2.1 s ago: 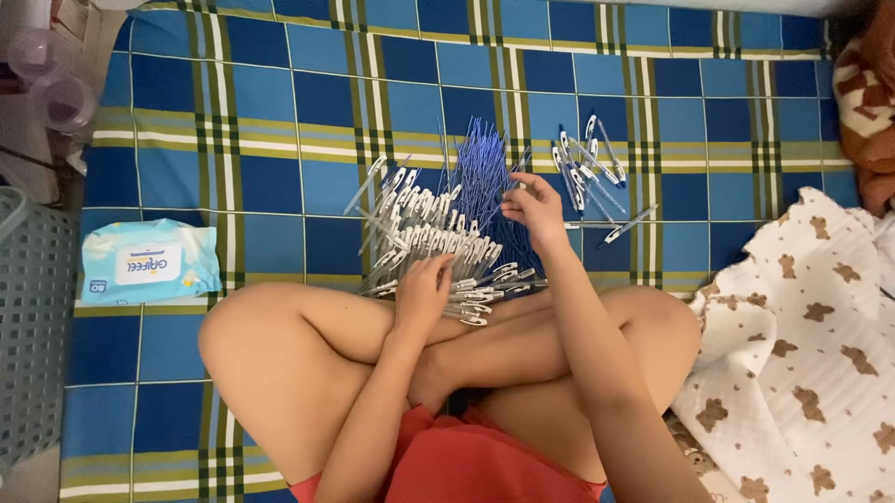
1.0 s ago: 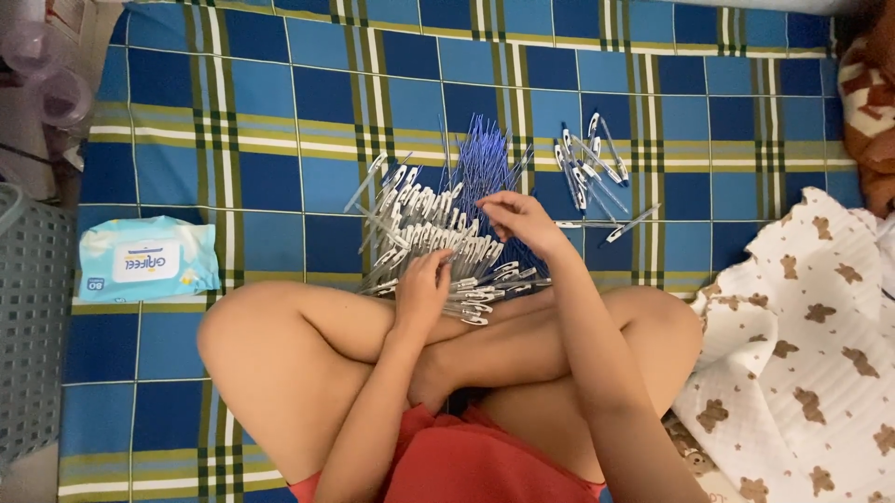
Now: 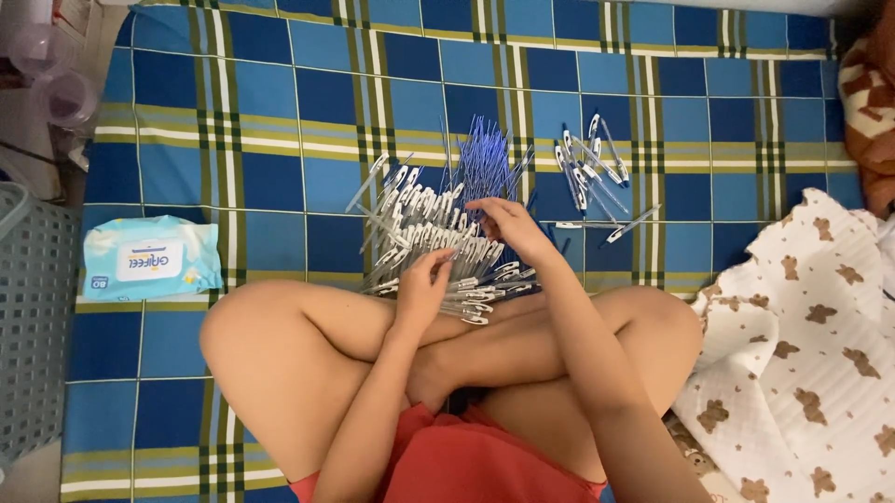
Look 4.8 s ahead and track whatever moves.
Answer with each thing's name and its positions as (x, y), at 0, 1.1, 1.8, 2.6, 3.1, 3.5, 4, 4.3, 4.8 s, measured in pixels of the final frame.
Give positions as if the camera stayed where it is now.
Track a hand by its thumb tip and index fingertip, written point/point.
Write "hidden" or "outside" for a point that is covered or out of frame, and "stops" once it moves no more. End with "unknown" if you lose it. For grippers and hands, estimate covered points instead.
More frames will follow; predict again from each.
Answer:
clear pen barrel with white clip: (446, 260) (575, 166) hidden hidden hidden hidden hidden hidden hidden
blue pen push button: hidden hidden hidden hidden hidden hidden (506, 219) (484, 216) (474, 220)
blue ink refill: hidden hidden (499, 206) (477, 225) (469, 227) hidden hidden hidden hidden
left hand: (449, 264)/(454, 252) (461, 291)/(461, 287) (457, 268)/(455, 255) (455, 264)/(451, 251) (453, 264)/(450, 249) stops
right hand: (485, 200)/(467, 208) (553, 185)/(561, 177) (503, 209)/(510, 186) (484, 206)/(491, 186) (480, 208)/(487, 189) (487, 195)/(481, 197) (502, 220)/(505, 216) (488, 203)/(480, 206) (477, 210)/(470, 210)

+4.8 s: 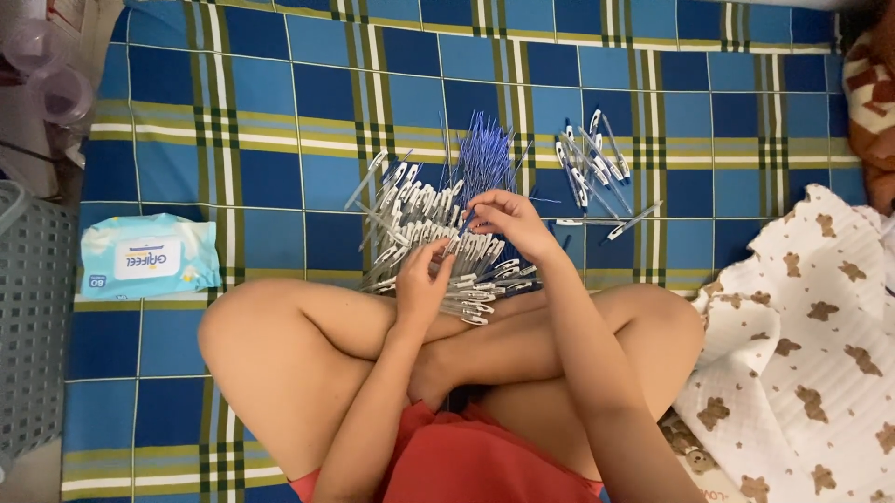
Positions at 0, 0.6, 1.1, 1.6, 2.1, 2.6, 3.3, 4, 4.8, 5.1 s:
clear pen barrel with white clip: (445, 253) (451, 254) (451, 255) (452, 255) (576, 166) (539, 175) stops
left hand: (452, 256)/(448, 240) (452, 256)/(454, 245) (452, 258)/(455, 247) (459, 261)/(453, 246) (460, 283)/(462, 271) (460, 269)/(465, 261) (455, 261)/(453, 247) (459, 269)/(460, 254) stops
right hand: (476, 207)/(468, 206) (472, 219)/(462, 217) (474, 216)/(466, 215) (452, 247)/(454, 243) (577, 182)/(586, 181) (531, 201)/(532, 195) (496, 226)/(493, 231) (478, 247)/(477, 251) (507, 229)/(517, 225) (510, 222)/(515, 217)

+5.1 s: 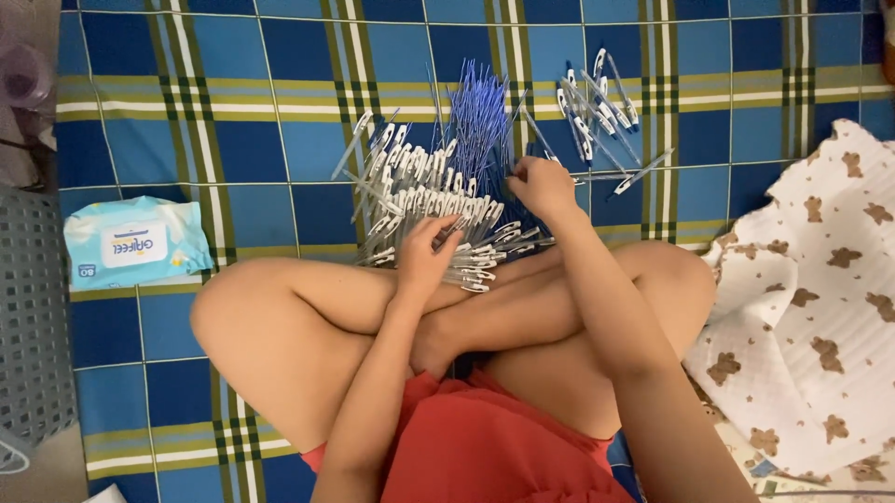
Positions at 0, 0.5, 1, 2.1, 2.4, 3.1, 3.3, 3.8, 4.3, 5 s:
clear pen barrel with white clip: (447, 231) (451, 227) (451, 225) (596, 136) hidden hidden hidden hidden hidden hidden
blue pen push button: (510, 173) (476, 187) (473, 191) hidden hidden hidden hidden hidden hidden hidden
blue ink refill: hidden hidden hidden hidden hidden hidden (506, 171) (491, 185) (474, 198) hidden
left hand: (460, 233)/(459, 217) (458, 233)/(457, 217) (458, 231)/(456, 215) (454, 242)/(451, 229) (458, 247)/(451, 242) (462, 234)/(458, 222) (457, 233)/(456, 218) stops
right hand: (511, 181)/(516, 175) (481, 187)/(474, 183) (471, 184)/(478, 196) (587, 139)/(597, 134) (531, 154)/(535, 151) (519, 159)/(527, 152) (508, 169)/(514, 166) (493, 161)/(501, 147) (483, 164)/(492, 147) (540, 190)/(539, 186)

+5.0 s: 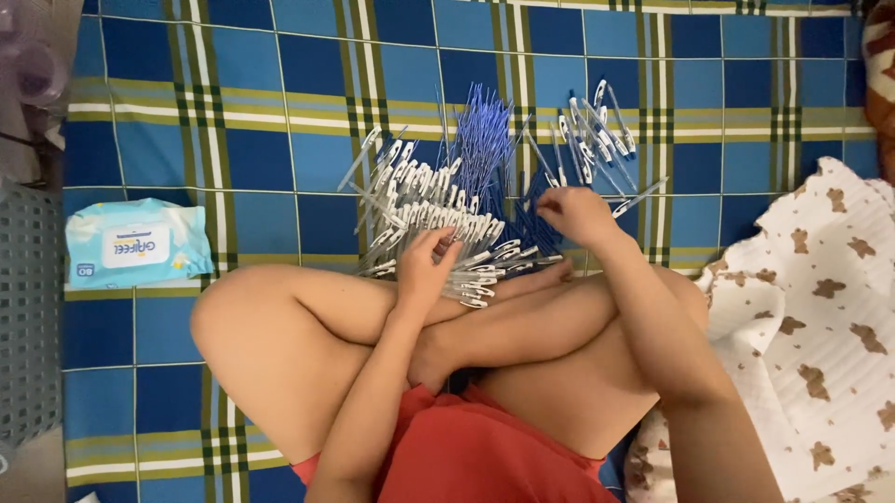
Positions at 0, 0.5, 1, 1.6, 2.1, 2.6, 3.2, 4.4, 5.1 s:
clear pen barrel with white clip: (446, 243) (449, 244) (449, 244) (450, 243) (449, 242) (452, 242) (461, 242) (640, 178) (640, 178)
blue pen push button: hidden (520, 205) (496, 202) (498, 204) (496, 210) (494, 211) (475, 226) hidden hidden
left hand: (461, 244)/(454, 231) (462, 245)/(456, 232) (463, 245)/(459, 231) (464, 245)/(459, 230) (464, 245)/(459, 229) (464, 246)/(459, 231) (467, 248)/(465, 235) (469, 261)/(470, 252) (471, 253)/(472, 239)
right hand: (540, 210)/(538, 206) (518, 207)/(523, 202) (504, 197)/(499, 183) (497, 197)/(497, 188) (495, 199)/(496, 199) (493, 202)/(495, 203) (478, 229)/(471, 227) (509, 147)/(525, 141) (497, 201)/(513, 144)

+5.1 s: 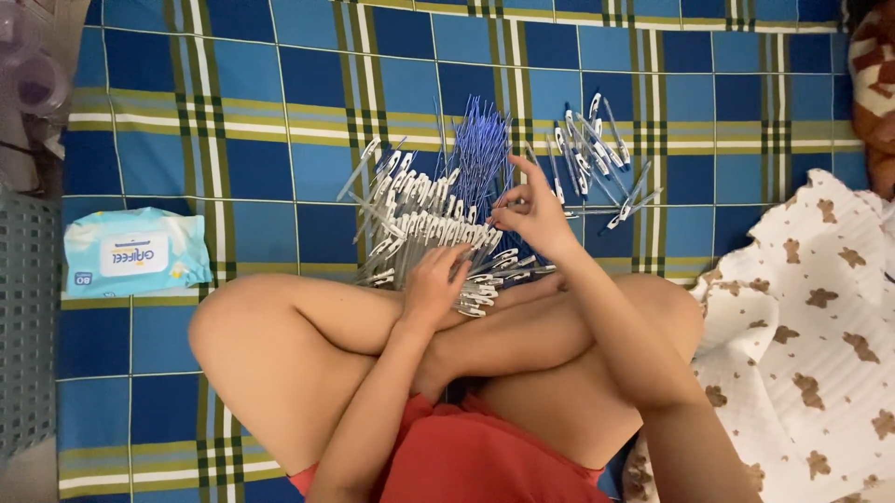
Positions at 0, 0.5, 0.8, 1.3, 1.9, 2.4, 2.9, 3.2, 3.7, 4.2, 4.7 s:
clear pen barrel with white clip: (457, 261) (456, 260) (454, 259) (455, 260) (455, 259) (460, 252) (581, 156) hidden hidden hidden hidden
left hand: (469, 263)/(470, 249) (468, 262)/(467, 246) (467, 260)/(467, 243) (468, 259)/(468, 243) (467, 260)/(467, 243) (466, 262)/(467, 245) (478, 283)/(480, 256) (477, 296)/(474, 286) (473, 296)/(473, 288) (469, 261)/(465, 246) (461, 255)/(458, 236)
right hand: (496, 212)/(511, 155) (501, 202)/(497, 188) (504, 205)/(505, 194) (509, 220)/(518, 211) (494, 206)/(489, 202) (475, 231)/(479, 233) (595, 162)/(599, 153) (568, 177)/(574, 171) (509, 196)/(513, 193) (502, 204)/(497, 189) (492, 208)/(493, 203)

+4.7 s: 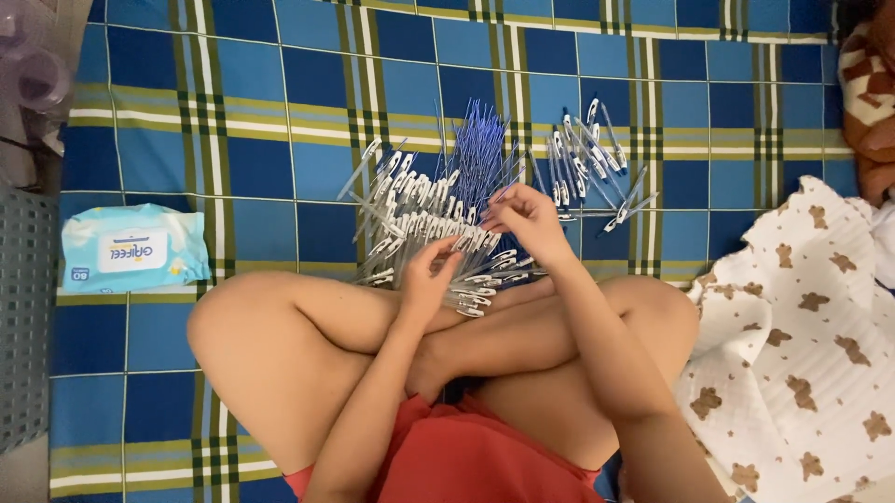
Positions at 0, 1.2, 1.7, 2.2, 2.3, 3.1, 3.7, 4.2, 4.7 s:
blue pen push button: hidden (509, 230) (478, 218) (472, 216) (473, 215) (473, 227) stops
right hand: (491, 208)/(491, 204) (505, 240)/(507, 237) (489, 221)/(477, 216) (487, 218)/(470, 199) (480, 211)/(470, 202) (469, 226)/(479, 238) (478, 222)/(471, 228) (489, 213)/(472, 212) (481, 225)/(471, 223)

